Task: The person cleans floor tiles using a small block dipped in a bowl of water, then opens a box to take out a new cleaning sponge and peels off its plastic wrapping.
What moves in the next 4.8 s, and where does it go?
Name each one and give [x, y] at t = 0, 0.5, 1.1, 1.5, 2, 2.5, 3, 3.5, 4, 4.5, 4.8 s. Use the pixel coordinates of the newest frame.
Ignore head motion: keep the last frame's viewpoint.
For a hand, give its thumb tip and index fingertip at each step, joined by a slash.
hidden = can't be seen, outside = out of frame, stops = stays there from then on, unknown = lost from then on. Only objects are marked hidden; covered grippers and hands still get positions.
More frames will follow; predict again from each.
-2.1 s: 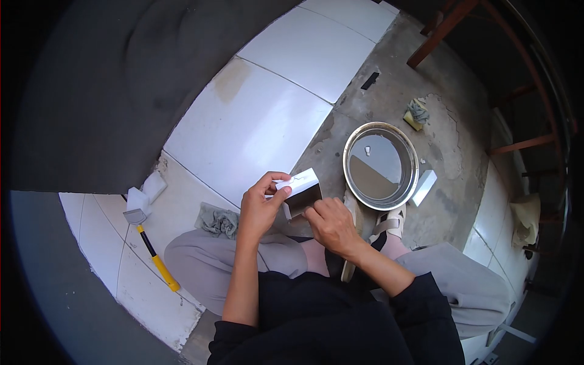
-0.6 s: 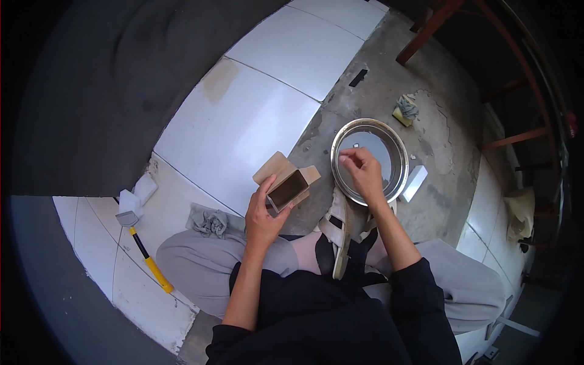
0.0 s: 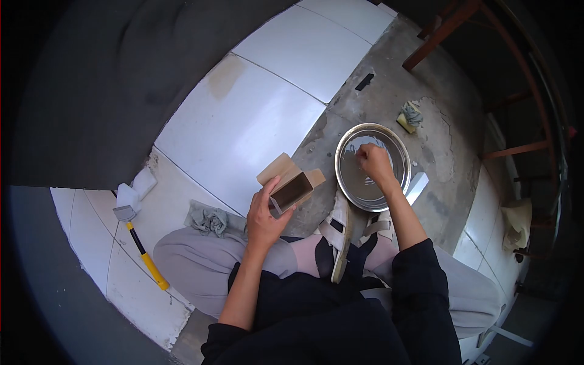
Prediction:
small white scrap: [357, 156] [334, 162] [299, 179] hidden hidden hidden hidden hidden hidden hidden hidden
small white scrap: [415, 163] [415, 163] [415, 163] [415, 163] [415, 163] [415, 163] [415, 163] [415, 163] [415, 163] [412, 151] [410, 141]
right hand: [361, 157]/[359, 151] [340, 167]/[336, 160] [312, 176]/[311, 170] [387, 145]/[387, 142] [372, 140]/[374, 139] [359, 137]/[362, 139] [329, 177]/[332, 174] [367, 146]/[367, 141] [421, 164]/[420, 162] [413, 163]/[416, 162] [417, 162]/[417, 160]

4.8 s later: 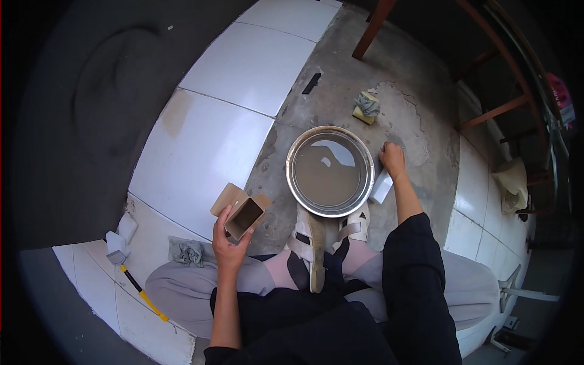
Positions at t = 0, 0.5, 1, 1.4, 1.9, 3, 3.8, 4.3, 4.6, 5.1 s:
small open cardboard box: [243, 215] [242, 213] [230, 215] [221, 217] [226, 217] [336, 98] [327, 103] [342, 99] stops
white plastic-wrapped sponge block: [381, 186] [381, 186] [381, 186] [381, 186] [381, 186] [381, 186] [381, 186] [381, 186] [381, 182] [296, 146]
small white scrap: [361, 136] [342, 117] [224, 222] hidden hidden hidden hidden hidden hidden hidden
left hand: [252, 230]/[229, 207] [252, 230]/[228, 207] [249, 231]/[226, 206] [250, 231]/[225, 206] [249, 232]/[226, 207] [250, 226]/[215, 196] [202, 225]/[198, 213] [180, 241]/[175, 232] [187, 239]/[181, 229] [223, 219]/[215, 195]
right hand: [383, 152]/[383, 151] [347, 117]/[346, 117] [241, 216]/[237, 212] [234, 222]/[232, 211] [245, 219]/[227, 201] [340, 108]/[348, 78] [348, 96]/[349, 89] [397, 148]/[404, 142] [378, 177]/[397, 160] [318, 143]/[315, 98]

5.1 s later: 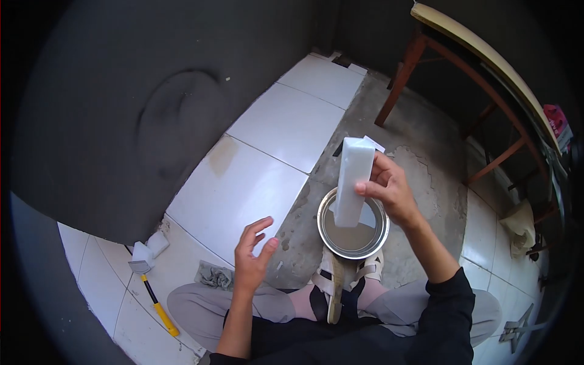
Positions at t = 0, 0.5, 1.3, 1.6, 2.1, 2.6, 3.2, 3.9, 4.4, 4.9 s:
white plastic-wrapped sponge block: [353, 181] [282, 237] [315, 257] [297, 265] [296, 264] [302, 271] [278, 271] [243, 274] [249, 283] [239, 285]
left hand: [276, 239]/[270, 222] [285, 258]/[268, 230] [306, 286]/[268, 248] [292, 286]/[294, 261] [273, 290]/[303, 272] [289, 293]/[297, 267] [273, 288]/[235, 260] [258, 283]/[225, 253] [269, 280]/[250, 262] [261, 284]/[250, 277]
right hand: [356, 186]/[354, 160] [286, 260]/[285, 216] [322, 248]/[325, 214] [320, 265]/[312, 247] [322, 262]/[318, 251] [322, 251]/[322, 217] [317, 264]/[315, 218] [302, 256]/[293, 243] [283, 285]/[280, 278] [283, 280]/[284, 275]

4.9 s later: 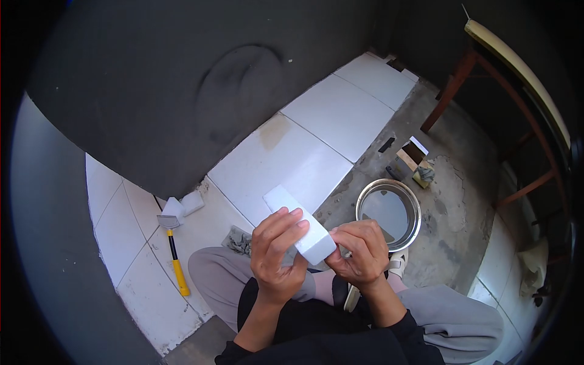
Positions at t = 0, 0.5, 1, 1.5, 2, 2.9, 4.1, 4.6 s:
white plastic-wrapped sponge block: [300, 224] [305, 230] [302, 231] [286, 228] [310, 260] [311, 240] [306, 246] [305, 243]
left hand: [306, 242]/[305, 226] [315, 248]/[305, 233] [311, 247]/[304, 242] [309, 245]/[307, 240] [292, 264]/[308, 236] [322, 264]/[294, 229] [315, 265]/[287, 233] [315, 268]/[281, 233]
right hand: [330, 239]/[334, 232] [334, 236]/[342, 231] [333, 244]/[341, 238] [308, 262]/[326, 220] [347, 263]/[328, 224] [331, 239]/[341, 224] [329, 241]/[334, 233] [332, 233]/[337, 224]

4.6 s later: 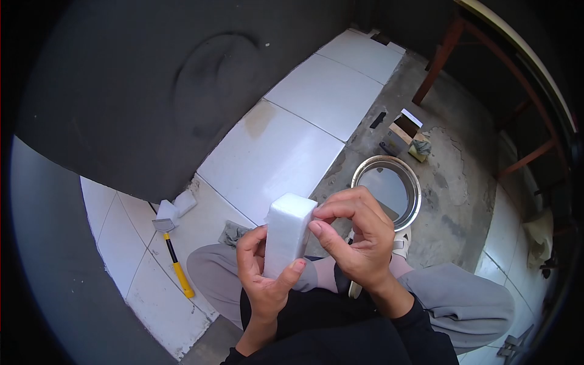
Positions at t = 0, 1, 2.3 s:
right hand: [316, 224]/[320, 214] [320, 227]/[322, 216] [320, 228]/[330, 225]

